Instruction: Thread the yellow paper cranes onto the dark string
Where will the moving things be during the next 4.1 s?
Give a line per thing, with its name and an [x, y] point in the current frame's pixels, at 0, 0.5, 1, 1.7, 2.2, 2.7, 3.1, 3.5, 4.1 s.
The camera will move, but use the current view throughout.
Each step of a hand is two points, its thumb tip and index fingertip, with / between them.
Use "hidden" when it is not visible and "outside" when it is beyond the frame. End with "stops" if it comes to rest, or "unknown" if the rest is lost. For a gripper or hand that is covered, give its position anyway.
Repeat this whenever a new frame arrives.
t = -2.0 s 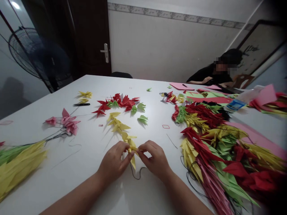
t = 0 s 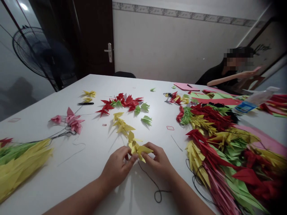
left hand: [136, 154]/[132, 160] [136, 152]/[134, 157] [137, 154]/[132, 156] [136, 156]/[131, 155] [134, 156]/[129, 154] [132, 155]/[127, 154] [129, 154]/[127, 153] [130, 156]/[128, 156] [133, 159]/[131, 159]
right hand: [143, 152]/[145, 155] [143, 148]/[144, 151] [141, 154]/[143, 151] [142, 154]/[144, 153] [145, 154]/[143, 153] [147, 152]/[145, 151] [151, 152]/[147, 149] [152, 152]/[154, 149] [152, 150]/[152, 148]

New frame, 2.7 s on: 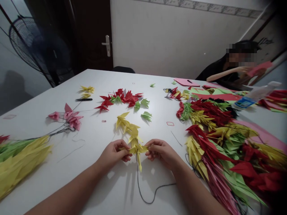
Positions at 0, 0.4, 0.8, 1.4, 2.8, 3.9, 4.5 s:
yellow paper cranes on dark string: [133, 133] [132, 133] [133, 133] [133, 135] [133, 135] [135, 136] [125, 130]
left hand: [132, 151]/[128, 150] [130, 150]/[128, 148] [130, 152]/[129, 151] [134, 154]/[132, 154] [135, 155]/[136, 152] [123, 128]/[126, 124] [99, 126]/[99, 127]
right hand: [148, 148]/[146, 146] [151, 147]/[148, 144] [153, 147]/[154, 145] [153, 146]/[152, 144] [144, 170]/[140, 170] [186, 165]/[183, 167] [161, 131]/[163, 134]

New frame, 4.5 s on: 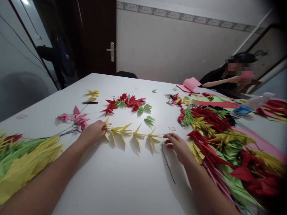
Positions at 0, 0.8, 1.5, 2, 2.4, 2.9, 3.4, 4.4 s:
left hand: [106, 128]/[105, 130] [111, 137]/[107, 125] [125, 144]/[118, 130] [144, 149]/[137, 132] [164, 149]/[152, 132] [108, 130]/[105, 123] [105, 129]/[107, 123] [125, 140]/[125, 127]

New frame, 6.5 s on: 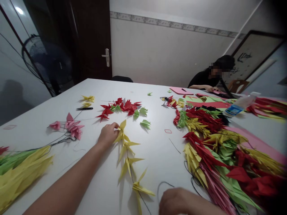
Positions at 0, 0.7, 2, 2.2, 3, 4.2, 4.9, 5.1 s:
yellow paper cranes on dark string: [128, 160] [129, 152] stops
left hand: [118, 130]/[119, 127] [126, 128]/[124, 127] [127, 126]/[123, 129] [127, 126]/[123, 129] [128, 128]/[123, 129] [123, 125]/[121, 124] stops
right hand: outside [131, 123]/[132, 125] [130, 125]/[132, 127] [130, 124]/[132, 126] [130, 125]/[132, 126] [132, 124]/[133, 124] [136, 124]/[137, 123] [136, 124]/[137, 123]

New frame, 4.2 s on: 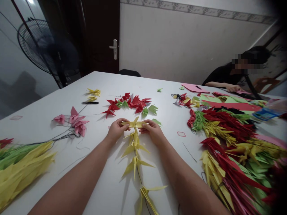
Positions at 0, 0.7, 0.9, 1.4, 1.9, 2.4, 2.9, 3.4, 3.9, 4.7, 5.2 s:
yellow paper cranes on dark string: [135, 156] [135, 155] [136, 155] [136, 155] [136, 147] [136, 147] [135, 148] [136, 148] stops
left hand: [131, 124]/[129, 122] [130, 125]/[127, 123] [129, 125]/[127, 124] [127, 124]/[126, 123] [126, 120]/[125, 118] [132, 126]/[130, 127] [133, 128]/[131, 126] [132, 127]/[129, 126] [130, 126]/[130, 124] stops
right hand: [141, 124]/[142, 124] [145, 124]/[146, 123] [146, 124]/[147, 123] [146, 125]/[146, 122] [146, 123]/[147, 120] [138, 129]/[139, 131] [138, 128]/[137, 126] [141, 127]/[142, 125] [144, 125]/[143, 123] [148, 125]/[148, 124] [154, 119]/[154, 120]

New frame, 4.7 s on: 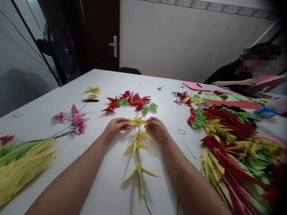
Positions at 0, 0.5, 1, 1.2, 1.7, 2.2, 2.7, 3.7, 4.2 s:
yellow paper cranes on dark string: [137, 145] [137, 143] [137, 143] [137, 143] [136, 141] [136, 140] [136, 140] [138, 139] [137, 132]
left hand: [128, 122]/[130, 120] [130, 122]/[130, 118] [137, 133]/[132, 128] [135, 132]/[135, 130] [133, 129]/[132, 127] [131, 127]/[130, 126] [129, 126]/[132, 124] [133, 140]/[133, 139] [134, 132]/[133, 131]
right hand: [148, 123]/[148, 121] [154, 117]/[154, 117] [146, 135]/[147, 136] [143, 129]/[145, 131] [139, 129]/[140, 129] [144, 127]/[143, 125] [148, 128]/[145, 125] [144, 143]/[143, 138] [140, 133]/[142, 130]

